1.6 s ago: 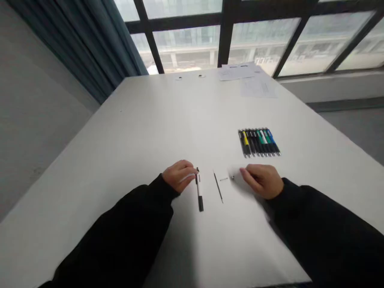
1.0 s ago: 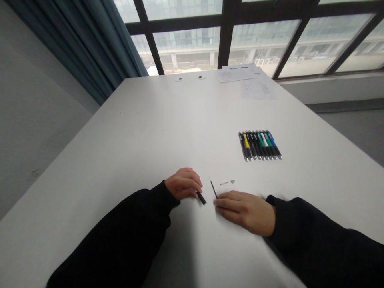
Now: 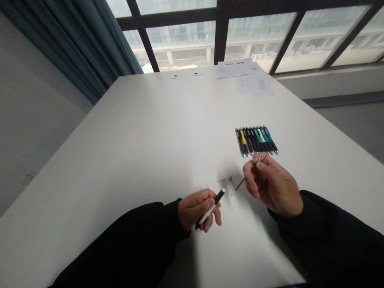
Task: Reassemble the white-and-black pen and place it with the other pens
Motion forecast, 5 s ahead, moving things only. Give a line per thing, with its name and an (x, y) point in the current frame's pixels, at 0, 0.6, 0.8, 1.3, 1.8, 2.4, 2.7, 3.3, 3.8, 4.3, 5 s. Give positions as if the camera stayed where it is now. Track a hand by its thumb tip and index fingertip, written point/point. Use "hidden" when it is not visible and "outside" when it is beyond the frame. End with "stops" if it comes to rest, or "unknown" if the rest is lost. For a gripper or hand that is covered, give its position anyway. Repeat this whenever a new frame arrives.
white-and-black pen barrel: (210, 209) (209, 211) (209, 210) (211, 211) (214, 204) (208, 165) (200, 164) (204, 166) (207, 165) (203, 172) (204, 175)
thin ink refill: (243, 180) (234, 181) (229, 188) hidden hidden hidden hidden (217, 152) (220, 150) (213, 159) (217, 164)
small metal spring: (222, 180) (222, 180) (222, 180) (222, 180) (222, 180) (222, 180) (222, 180) (222, 180) hidden hidden (221, 159)
left hand: (214, 197)/(217, 205) (216, 200)/(218, 208) (217, 200)/(217, 207) (217, 203)/(219, 209) (220, 201)/(219, 203) (213, 173)/(213, 165) (203, 167)/(206, 165) (208, 171)/(210, 167) (212, 170)/(213, 164) (204, 176)/(213, 174) (204, 178)/(215, 179)
right hand: (256, 163)/(256, 165) (244, 168)/(245, 170) (234, 187)/(234, 187) (231, 192)/(230, 195) (234, 185)/(233, 190) (224, 152)/(228, 154) (218, 157)/(220, 157) (231, 183)/(232, 183) (224, 184)/(223, 188) (232, 160)/(236, 156) (222, 168)/(221, 159)

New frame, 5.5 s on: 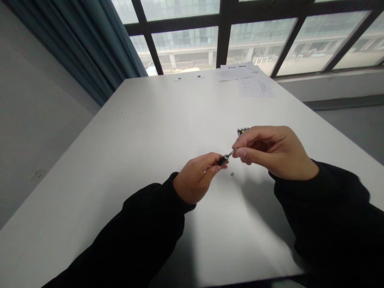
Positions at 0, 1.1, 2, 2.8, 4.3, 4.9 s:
white-and-black pen barrel: (218, 164) (225, 163) (218, 168) (218, 166) (219, 156) (216, 155)
small metal spring: (231, 153) (236, 145) (237, 156) hidden hidden hidden
silver pen tip cone: (232, 174) (238, 171) (241, 154) (239, 158) (243, 155) (236, 165)
left hand: (219, 167)/(229, 167) (232, 168)/(232, 163) (224, 173)/(223, 167) (224, 171)/(224, 166) (222, 158)/(224, 155) (213, 153)/(219, 156)
right hand: (237, 156)/(235, 151) (240, 181)/(237, 176) (243, 162)/(243, 153) (240, 164)/(239, 158) (238, 160)/(243, 160) (226, 168)/(238, 185)

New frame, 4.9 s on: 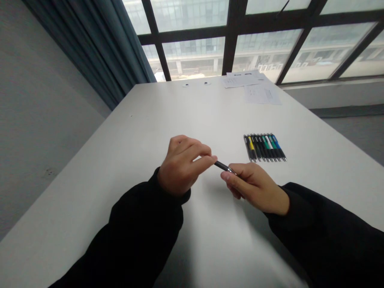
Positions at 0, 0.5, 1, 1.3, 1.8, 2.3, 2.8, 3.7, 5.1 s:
white-and-black pen barrel: (214, 162) (220, 157) (219, 166) (220, 169) (216, 162) (220, 166) (243, 150) (247, 146) (247, 146)
silver pen tip cone: (232, 172) hidden hidden hidden hidden hidden hidden (249, 160) (249, 160)
left hand: (210, 159)/(216, 163) (214, 155)/(226, 145) (227, 171)/(220, 130) (228, 174)/(224, 135) (225, 167)/(214, 124) (227, 160)/(211, 143) (221, 155)/(215, 151) (221, 159)/(217, 160) (221, 164)/(221, 166)
right hand: (222, 175)/(233, 192) (224, 182)/(227, 207) (215, 196)/(230, 207) (213, 200)/(229, 210) (213, 193)/(228, 204) (229, 181)/(234, 187) (249, 159)/(254, 167) (251, 156)/(255, 166) (242, 168)/(249, 175)

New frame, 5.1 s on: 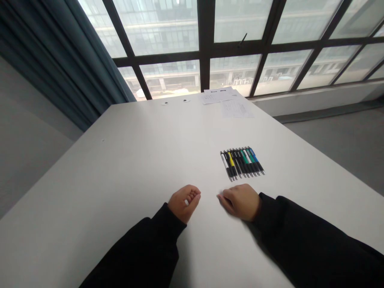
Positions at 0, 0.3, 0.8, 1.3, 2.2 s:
left hand: (198, 195)/(198, 196) (198, 195)/(199, 196) (200, 198)/(200, 198) outside/(187, 221) outside/(187, 227)
right hand: (220, 196)/(229, 201) (220, 196)/(229, 201) (219, 196)/(228, 200) (243, 260)/(222, 216) unknown

